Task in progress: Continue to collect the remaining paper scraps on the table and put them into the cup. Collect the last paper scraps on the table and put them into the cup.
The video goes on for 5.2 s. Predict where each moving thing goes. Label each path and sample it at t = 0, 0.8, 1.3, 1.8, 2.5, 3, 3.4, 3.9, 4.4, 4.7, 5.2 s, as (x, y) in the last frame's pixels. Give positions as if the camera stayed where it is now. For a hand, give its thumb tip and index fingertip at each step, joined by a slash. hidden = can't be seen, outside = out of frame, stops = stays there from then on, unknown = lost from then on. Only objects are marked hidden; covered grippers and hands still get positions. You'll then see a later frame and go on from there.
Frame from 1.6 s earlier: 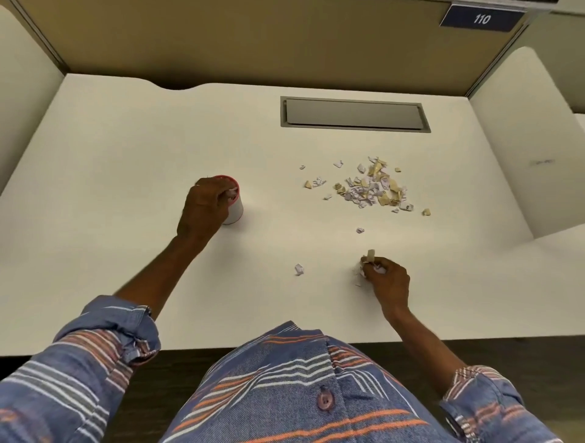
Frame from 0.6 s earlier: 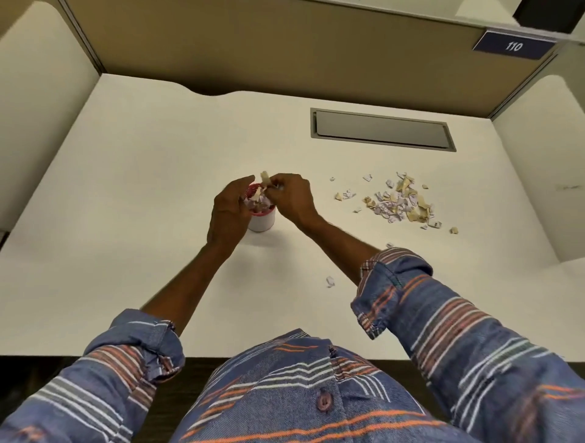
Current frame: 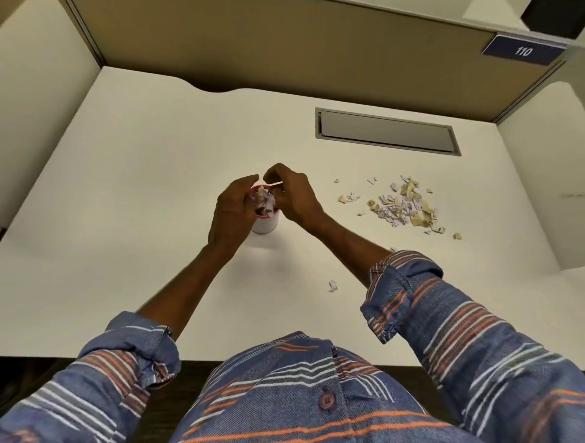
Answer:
bunch of white and tan paper scraps: hidden hidden hidden hidden hidden hidden hidden hidden hidden (429, 222) (412, 258)
left hand: (248, 197)/(255, 177) (266, 204)/(270, 201) (267, 209)/(266, 201) (260, 211)/(265, 204) (256, 208)/(267, 211) (256, 211)/(261, 206) (266, 202)/(271, 202) (341, 289)/(340, 276) (339, 289)/(340, 285) (340, 273)/(344, 268) (363, 232)/(351, 191)
right hand: (279, 193)/(271, 182) (399, 264)/(398, 260) (402, 275)/(400, 268) (402, 276)/(400, 269) (403, 277)/(401, 270) (403, 282)/(401, 271) (428, 309)/(422, 297) (390, 289)/(394, 280) (404, 275)/(394, 267) (426, 246)/(435, 222) (419, 266)/(418, 262)

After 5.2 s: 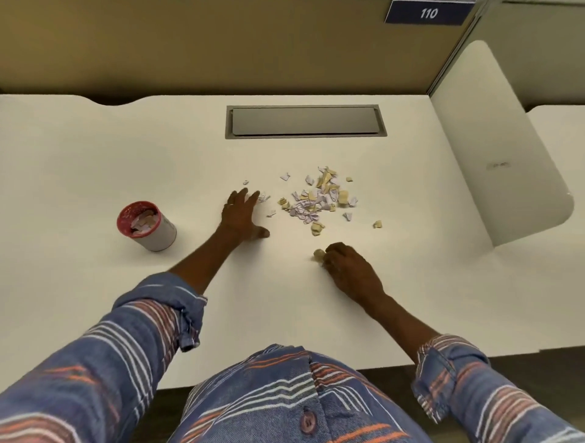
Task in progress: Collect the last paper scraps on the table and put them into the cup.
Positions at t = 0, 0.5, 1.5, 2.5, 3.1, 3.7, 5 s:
bunch of white and tan paper scraps: (320, 256) (307, 257) (302, 270) (322, 277) (312, 280) hidden (309, 280)
bunch of white paper scraps: (261, 198) (287, 225) hidden hidden (271, 278) (268, 271) (135, 223)
left hand: (268, 234)/(255, 192) (278, 230)/(286, 221) (274, 270)/(277, 257) (280, 282)/(282, 276) (274, 284)/(272, 271) (263, 285)/(283, 267) (129, 216)/(135, 211)
right hand: (327, 264)/(328, 259) (306, 241)/(307, 220) (303, 275)/(300, 253) (326, 288)/(322, 279) (314, 296)/(306, 283) (338, 312)/(314, 288) (309, 279)/(304, 274)

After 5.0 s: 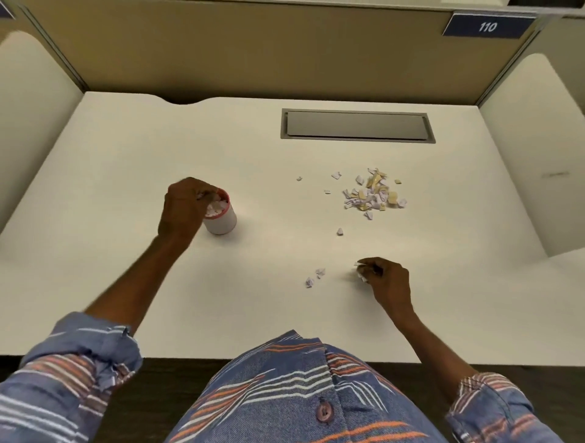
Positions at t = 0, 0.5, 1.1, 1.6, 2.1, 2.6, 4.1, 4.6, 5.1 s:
bunch of white and tan paper scraps: (363, 271) (350, 270) (237, 207) (206, 198) (212, 207) hidden hidden hidden hidden
bunch of white and tan paper scraps: hidden hidden hidden hidden hidden hidden (358, 198) (346, 218) (348, 257)
left hand: (210, 197)/(215, 193) (210, 194)/(213, 188) (200, 198)/(211, 189) (190, 194)/(200, 182) (202, 197)/(212, 189) (211, 206)/(221, 204) (309, 256)/(310, 233) (316, 216)/(308, 192) (331, 204)/(319, 184)
right hand: (363, 270)/(359, 265) (349, 268)/(347, 262) (237, 207)/(237, 203) (211, 194)/(206, 188) (241, 188)/(247, 186) (326, 259)/(330, 243) (343, 246)/(353, 222) (346, 243)/(348, 223) (356, 269)/(353, 250)

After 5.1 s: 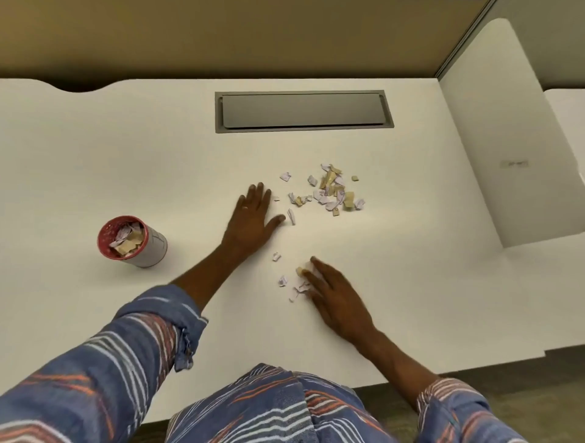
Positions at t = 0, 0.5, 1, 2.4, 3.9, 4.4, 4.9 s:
bunch of white and tan paper scraps: (303, 279) (308, 284) (305, 274) hidden (331, 312) (323, 308) (304, 294)
left hand: (280, 216)/(266, 191) (280, 280)/(277, 253) (286, 232)/(279, 206) (263, 304)/(270, 289) (238, 301)/(245, 293) (122, 236)/(126, 222) (104, 232)/(114, 209)
right hand: (312, 292)/(308, 269) (285, 203)/(283, 181) (315, 249)/(310, 235) (321, 305)/(317, 293) (338, 321)/(329, 311) (330, 319)/(324, 309) (305, 299)/(299, 290)

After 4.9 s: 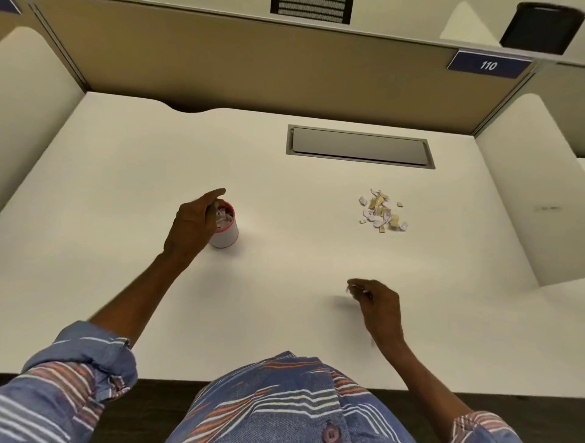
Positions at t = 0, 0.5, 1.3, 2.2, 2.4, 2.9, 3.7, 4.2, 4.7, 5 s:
bunch of white and tan paper scraps: (354, 290) (240, 213) (211, 210) hidden hidden hidden hidden hidden hidden hidden
small bunch of paper scraps: hidden hidden hidden (377, 339) (377, 340) (388, 304) (287, 249) (218, 211) hidden hidden
left hand: (212, 205)/(222, 190) (209, 210)/(219, 198) (193, 209)/(203, 191) (223, 220)/(228, 215) (220, 221)/(226, 215) (221, 216)/(223, 212) (223, 215)/(227, 211) (196, 205)/(211, 201) (221, 215)/(228, 214) (219, 217)/(226, 211)
right hand: (356, 292)/(351, 284) (241, 213)/(238, 211) (225, 204)/(215, 199) (395, 315)/(400, 308) (374, 348)/(392, 331) (376, 307)/(394, 291) (315, 281)/(312, 275) (235, 206)/(228, 195) (270, 207)/(266, 192) (259, 208)/(261, 188)

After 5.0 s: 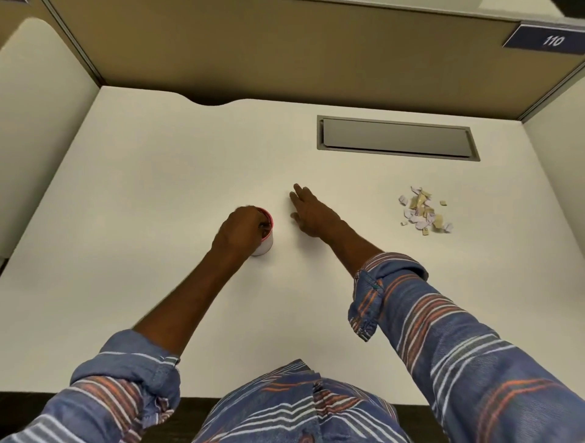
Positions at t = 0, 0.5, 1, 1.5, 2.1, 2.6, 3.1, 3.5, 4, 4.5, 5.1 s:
pile of white and tan paper scraps: (423, 211) (423, 211) (425, 212) (432, 210) (427, 231) (429, 260) (423, 265) (426, 269) (430, 272) (458, 291) hidden
left hand: (259, 228)/(264, 220) (259, 230)/(265, 221) (257, 222)/(270, 218) (367, 228)/(374, 225) (410, 225)/(418, 209) (415, 231)/(413, 215) (386, 247)/(394, 227) (405, 250)/(413, 238) (383, 272)/(384, 259) (388, 274)/(389, 259) (368, 285)/(370, 273)
right hand: (296, 213)/(296, 191) (374, 267)/(364, 254) (426, 243)/(435, 223) (427, 262)/(426, 250) (419, 260)/(416, 249) (445, 227)/(446, 212) (405, 234)/(399, 213) (433, 261)/(422, 250) (411, 290)/(402, 271) (440, 301)/(463, 268) (430, 306)/(424, 288)

